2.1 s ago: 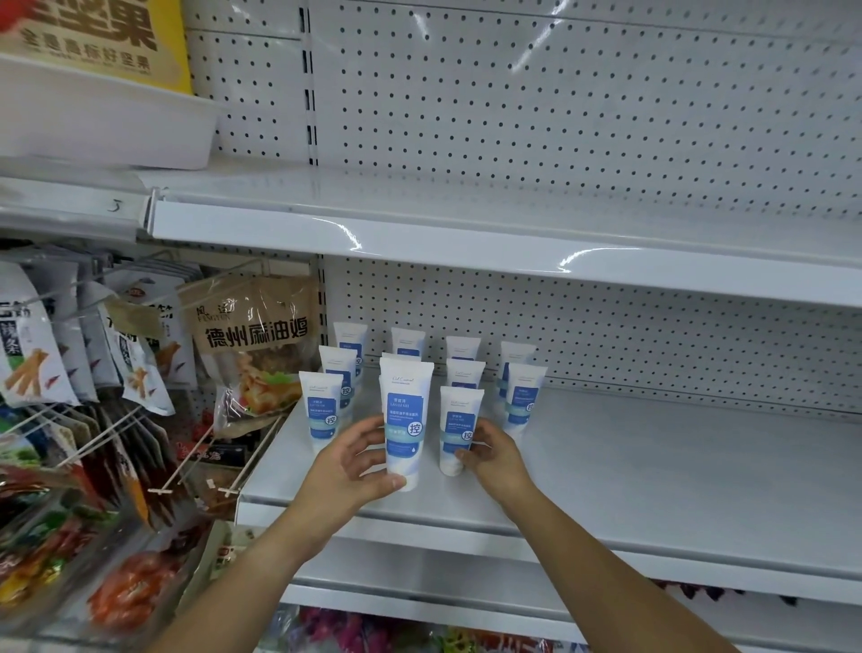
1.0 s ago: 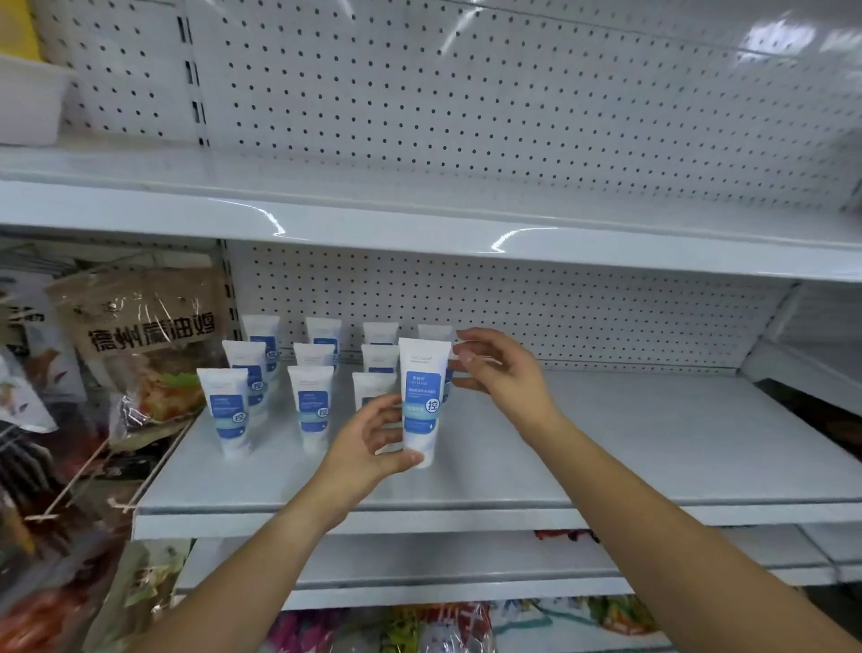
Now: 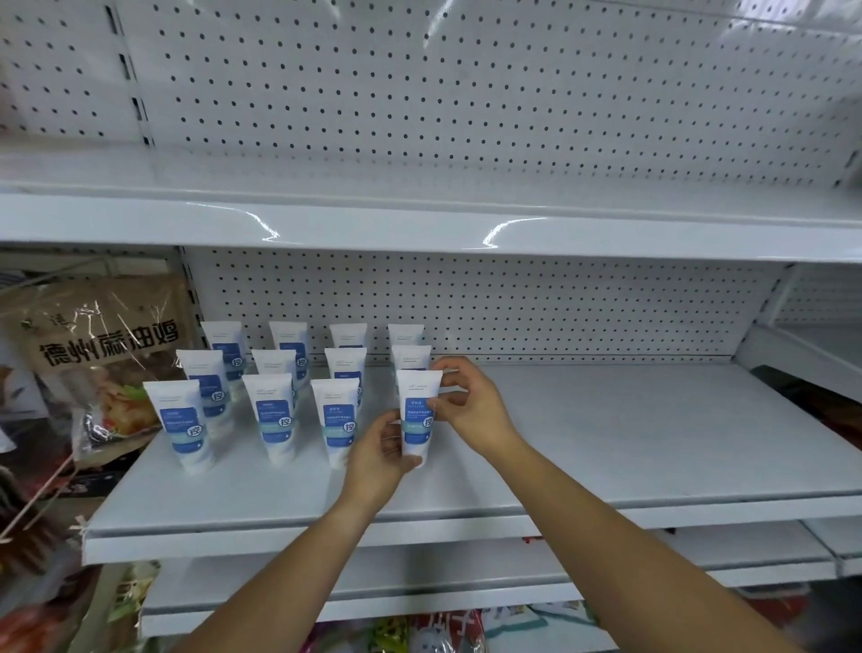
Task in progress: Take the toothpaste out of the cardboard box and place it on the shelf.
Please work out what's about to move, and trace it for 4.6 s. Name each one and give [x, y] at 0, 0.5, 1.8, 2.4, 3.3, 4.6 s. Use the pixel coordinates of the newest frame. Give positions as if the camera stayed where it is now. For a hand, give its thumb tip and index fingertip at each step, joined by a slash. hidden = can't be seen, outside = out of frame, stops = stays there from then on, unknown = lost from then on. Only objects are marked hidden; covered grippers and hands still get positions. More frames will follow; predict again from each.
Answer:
left hand: [422, 460]/[409, 421] [423, 458]/[410, 420] [415, 455]/[391, 443] [300, 467]/[266, 455] outside outside
right hand: [430, 403]/[432, 371] [426, 405]/[430, 377] [474, 439]/[477, 411] [411, 434]/[417, 419] outside/[65, 611] outside

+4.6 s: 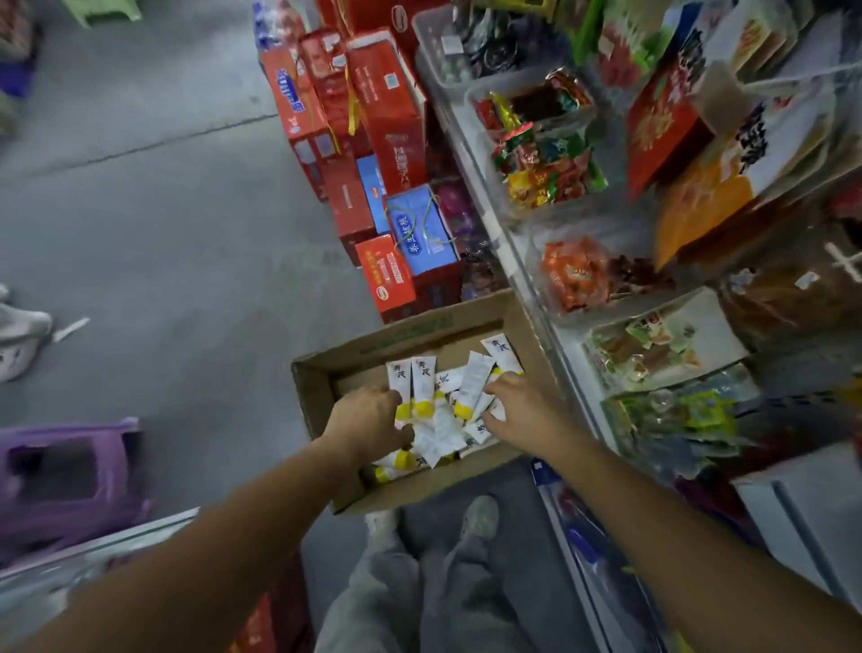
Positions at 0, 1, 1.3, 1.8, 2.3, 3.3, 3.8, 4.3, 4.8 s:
white tube with yellow cap: [400, 389] [397, 380] [398, 379] [395, 381] [395, 387] [536, 276] outside hidden hidden
white tube with yellow cap: [424, 385] [420, 379] [422, 381] [421, 384] [427, 387] [683, 332] hidden hidden hidden
left hand: [414, 428]/[395, 414] [407, 393]/[399, 392] [409, 391]/[400, 385] [406, 396]/[398, 388] [403, 408]/[390, 392] [512, 330]/[516, 261] outside unknown
right hand: [480, 412]/[484, 388] [425, 369]/[430, 356] [418, 370]/[427, 357] [416, 377]/[424, 363] [427, 378]/[431, 355] [707, 295]/[762, 238] unknown

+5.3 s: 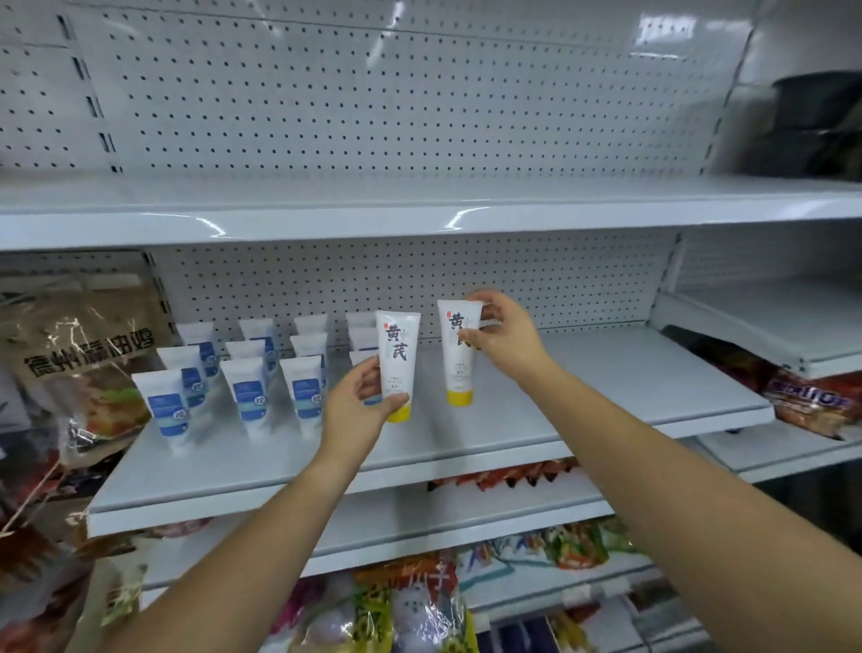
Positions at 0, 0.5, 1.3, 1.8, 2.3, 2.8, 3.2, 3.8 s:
white tube with yellow cap: [397, 364] [450, 341] [471, 326] [447, 330] [429, 336] stops
white tube with yellow cap: [459, 351] [502, 342] [522, 323] [510, 314] [500, 311] [496, 318] [494, 313] [480, 321]
left hand: [404, 399]/[386, 360] [457, 374]/[441, 339] [471, 357]/[451, 333] [444, 358]/[426, 337] [427, 363]/[412, 345] [426, 363]/[411, 340] [430, 365]/[399, 349] [476, 348]/[462, 332]
right hand: [464, 336]/[467, 303] [509, 330]/[514, 303] [520, 316]/[520, 294] [505, 311]/[506, 289] [497, 309]/[498, 287] [496, 315]/[495, 295] [493, 310]/[493, 289] [478, 318]/[478, 296]

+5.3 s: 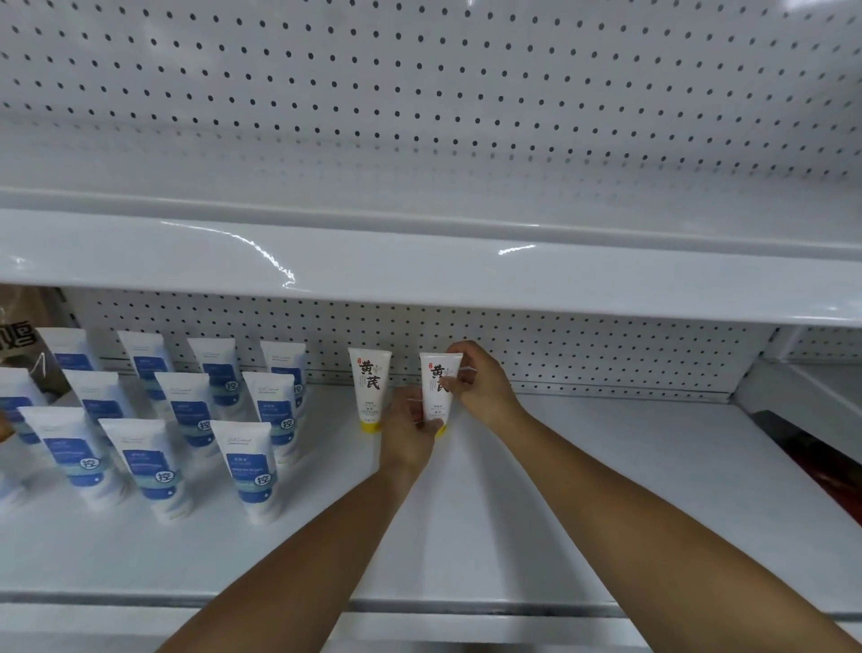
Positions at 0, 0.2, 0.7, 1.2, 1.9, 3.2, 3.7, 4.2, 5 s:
left hand: [437, 421]/[424, 398] [436, 421]/[424, 398] [431, 424]/[413, 411] [439, 458]/[408, 433] [175, 563]/[146, 545] outside outside outside outside
right hand: [445, 383]/[446, 358] [443, 383]/[445, 358] [476, 399]/[474, 381] [496, 456]/[495, 422] [290, 522]/[307, 478] outside outside outside outside

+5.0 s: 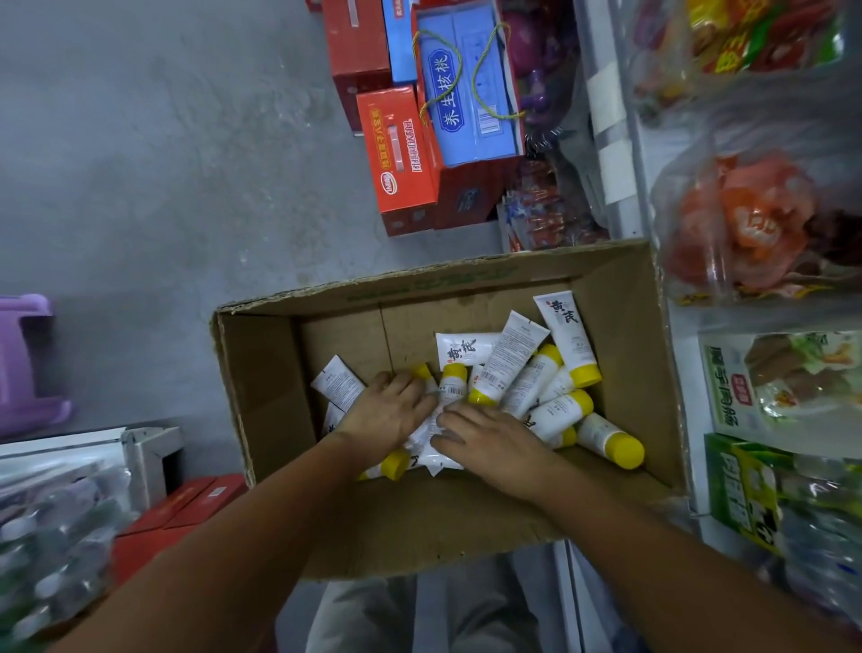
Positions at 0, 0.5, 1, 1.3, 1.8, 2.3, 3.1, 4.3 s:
white tube with yellow cap: hidden hidden [458, 420] [539, 416] hidden hidden hidden hidden
white tube with yellow cap: hidden hidden [525, 372] [715, 370] hidden hidden hidden hidden
left hand: [394, 425]/[414, 398] [402, 438]/[415, 398] [432, 445]/[430, 404] [495, 451]/[498, 386] outside unknown
right hand: [460, 444]/[443, 437] [449, 444]/[421, 414] [541, 364]/[530, 338] [762, 362]/[762, 317] unknown

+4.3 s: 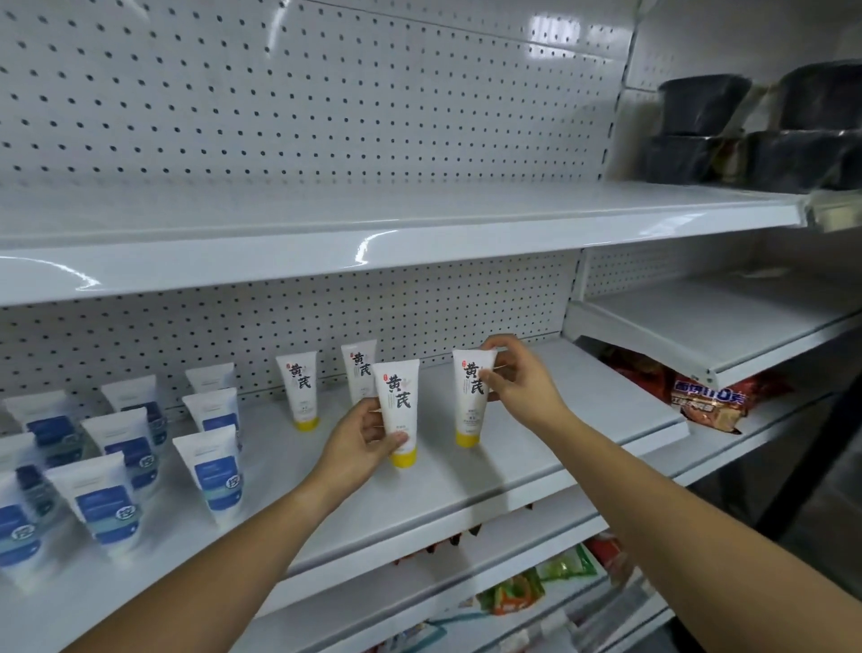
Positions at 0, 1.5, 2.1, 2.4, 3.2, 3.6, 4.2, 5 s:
white tube with yellow cap: [399, 411] [413, 367] stops
white tube with yellow cap: [471, 396] [500, 327] [508, 332] [506, 333] [487, 341] stops
left hand: [403, 437]/[394, 408] [416, 388]/[402, 367] [427, 395]/[404, 385] [484, 377]/[456, 360] [467, 374]/[454, 357] [464, 377]/[448, 362] [461, 379]/[436, 364] [411, 405]/[383, 410]
right hand: [483, 375]/[482, 354] [488, 326]/[487, 310] [487, 328]/[487, 310] [483, 332]/[481, 315] [473, 340]/[471, 325] [473, 340]/[469, 327] [484, 348]/[479, 335] [465, 388]/[463, 381]

